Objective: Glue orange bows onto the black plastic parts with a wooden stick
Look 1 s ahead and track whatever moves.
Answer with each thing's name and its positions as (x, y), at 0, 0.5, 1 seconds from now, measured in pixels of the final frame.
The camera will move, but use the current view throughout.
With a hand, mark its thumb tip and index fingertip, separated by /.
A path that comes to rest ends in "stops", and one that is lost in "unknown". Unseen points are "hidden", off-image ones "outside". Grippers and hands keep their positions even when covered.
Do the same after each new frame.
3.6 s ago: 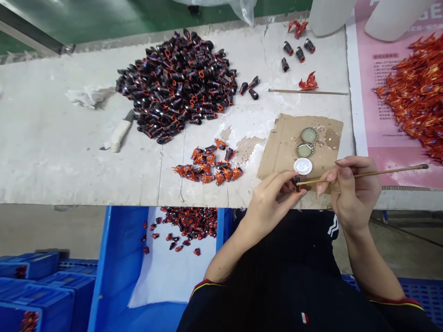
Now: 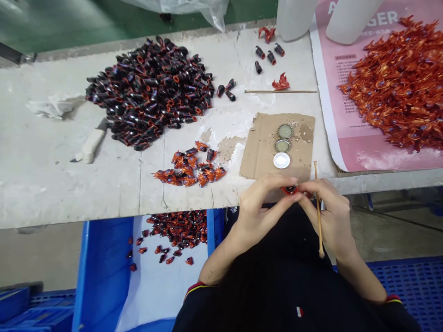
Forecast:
wooden glue stick: (318, 209) (317, 208) (326, 221)
black plastic part: (290, 189) (292, 192) (291, 203)
orange plastic bow: (291, 192) (294, 193) (297, 204)
left hand: (300, 199)/(297, 183) (299, 197)/(299, 188) (308, 221)/(304, 202)
right hand: (292, 194)/(294, 196) (290, 196)/(296, 199) (293, 207)/(287, 197)

